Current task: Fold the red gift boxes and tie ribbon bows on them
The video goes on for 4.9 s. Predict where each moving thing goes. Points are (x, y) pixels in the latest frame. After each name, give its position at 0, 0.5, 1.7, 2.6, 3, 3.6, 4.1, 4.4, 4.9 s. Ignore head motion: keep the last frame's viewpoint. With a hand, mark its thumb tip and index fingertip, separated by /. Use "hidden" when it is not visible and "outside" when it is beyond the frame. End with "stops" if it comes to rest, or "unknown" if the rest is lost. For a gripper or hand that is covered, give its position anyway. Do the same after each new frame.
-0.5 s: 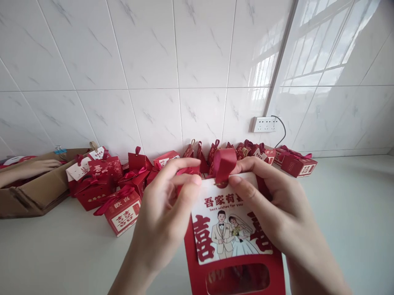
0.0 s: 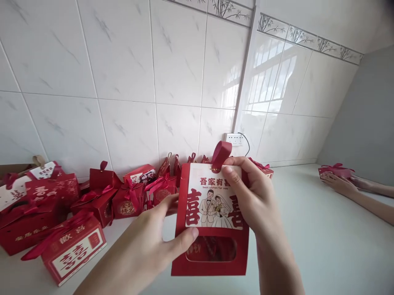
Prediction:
red gift bag with bride-and-groom card: (213, 217) (205, 213) (210, 226) (195, 186) (198, 179) (192, 188) (192, 194) (172, 206) (162, 242)
left hand: (194, 224)/(193, 200) (189, 219)/(190, 198) (191, 231)/(195, 209) (184, 204)/(177, 181) (200, 227)/(179, 170) (183, 211)/(168, 163) (176, 212)/(156, 167) (177, 201)/(158, 168) (133, 179)/(143, 179)
right hand: (224, 165)/(221, 172) (219, 169)/(219, 174) (218, 173)/(217, 177) (205, 190)/(201, 191) (221, 162)/(214, 161) unknown

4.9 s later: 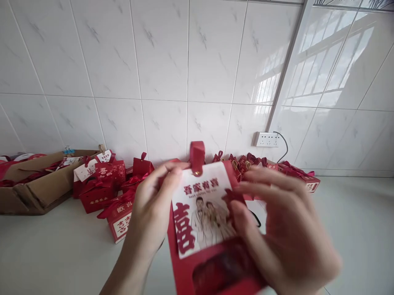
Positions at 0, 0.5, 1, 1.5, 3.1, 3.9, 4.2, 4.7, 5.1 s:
red gift bag with bride-and-groom card: (209, 225) (227, 251) (225, 253) (231, 256) (209, 191) (337, 290) outside hidden hidden
left hand: (183, 167)/(187, 168) (220, 193)/(221, 194) (216, 192)/(217, 209) (224, 196)/(225, 207) (202, 179)/(194, 166) (294, 279)/(267, 217) unknown
right hand: (231, 204)/(232, 190) (230, 198)/(229, 211) (227, 206)/(226, 209) (228, 208)/(237, 225) (198, 244)/(210, 196) outside/(354, 286) outside unknown

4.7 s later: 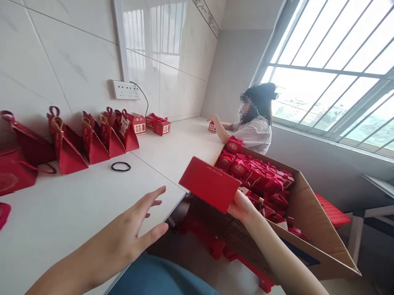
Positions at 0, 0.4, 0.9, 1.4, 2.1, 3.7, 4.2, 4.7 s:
red gift bag with bride-and-groom card: (209, 184) (229, 178) (253, 170) (280, 183) (274, 205) (261, 177) (254, 214) (251, 181)
left hand: (164, 218)/(161, 187) (193, 244)/(195, 199) (179, 231)/(185, 213) (173, 233)/(174, 229) (171, 235)/(173, 234) unknown

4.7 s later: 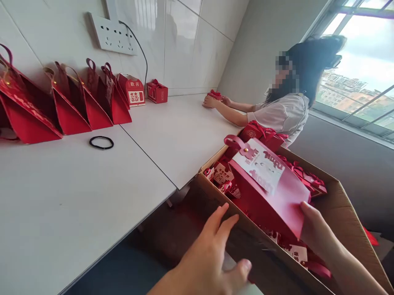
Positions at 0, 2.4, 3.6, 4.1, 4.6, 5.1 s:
left hand: (245, 262)/(239, 217) outside/(69, 282) unknown
right hand: (287, 189)/(268, 186) outside unknown

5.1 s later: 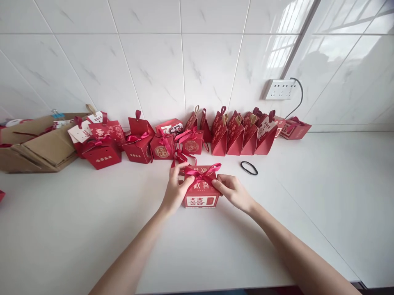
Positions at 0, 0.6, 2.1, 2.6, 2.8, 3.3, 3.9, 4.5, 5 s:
red gift box with white double-happiness label: (201, 190) (205, 201) (218, 188) (219, 186) (219, 187) (215, 196) (215, 199) (228, 205) (232, 205)
crimson satin ribbon: (200, 175) (205, 188) (223, 175) (220, 173) (221, 175) (217, 184) (217, 188) (230, 190) (237, 147)
left hand: (192, 174)/(189, 163) (192, 172)/(187, 173) (138, 160)/(135, 172) (205, 173)/(199, 183) (207, 176)/(198, 189) (199, 185)/(190, 197) (189, 197)/(182, 207) (153, 151)/(151, 168) (243, 123)/(242, 110)
right hand: (210, 178)/(222, 189) (220, 191)/(227, 201) (319, 148)/(306, 169) (233, 173)/(239, 184) (235, 176)/(241, 186) (241, 192)/(246, 197) (246, 188)/(246, 198) (293, 167)/(286, 176) (250, 137)/(237, 132)

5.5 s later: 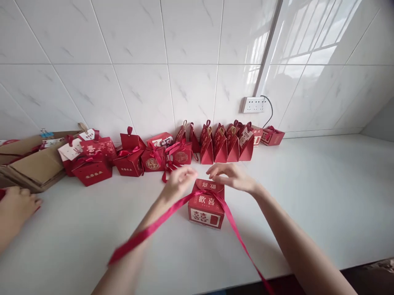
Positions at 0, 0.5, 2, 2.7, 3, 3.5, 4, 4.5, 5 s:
red gift box with white double-happiness label: (207, 205) (206, 205) (208, 208) (204, 210) (202, 213) (199, 211) (195, 206) (190, 213) (176, 217)
crimson satin ribbon: (206, 192) (211, 206) (211, 205) (208, 207) (206, 208) (207, 208) (204, 196) (167, 174) (172, 166)
left hand: (194, 172)/(192, 177) (198, 184)/(197, 186) (201, 190)/(200, 197) (195, 193)/(195, 196) (190, 188)/(191, 189) (192, 184)/(193, 185) (181, 177)/(187, 179) (158, 150)/(168, 156) (171, 137)/(165, 158)
right hand: (214, 177)/(213, 181) (211, 194)/(211, 201) (212, 198)/(216, 200) (216, 203)/(214, 204) (213, 204)/(213, 204) (202, 195)/(208, 197) (198, 186)/(206, 190) (196, 196)/(201, 195) (202, 171)/(203, 180)

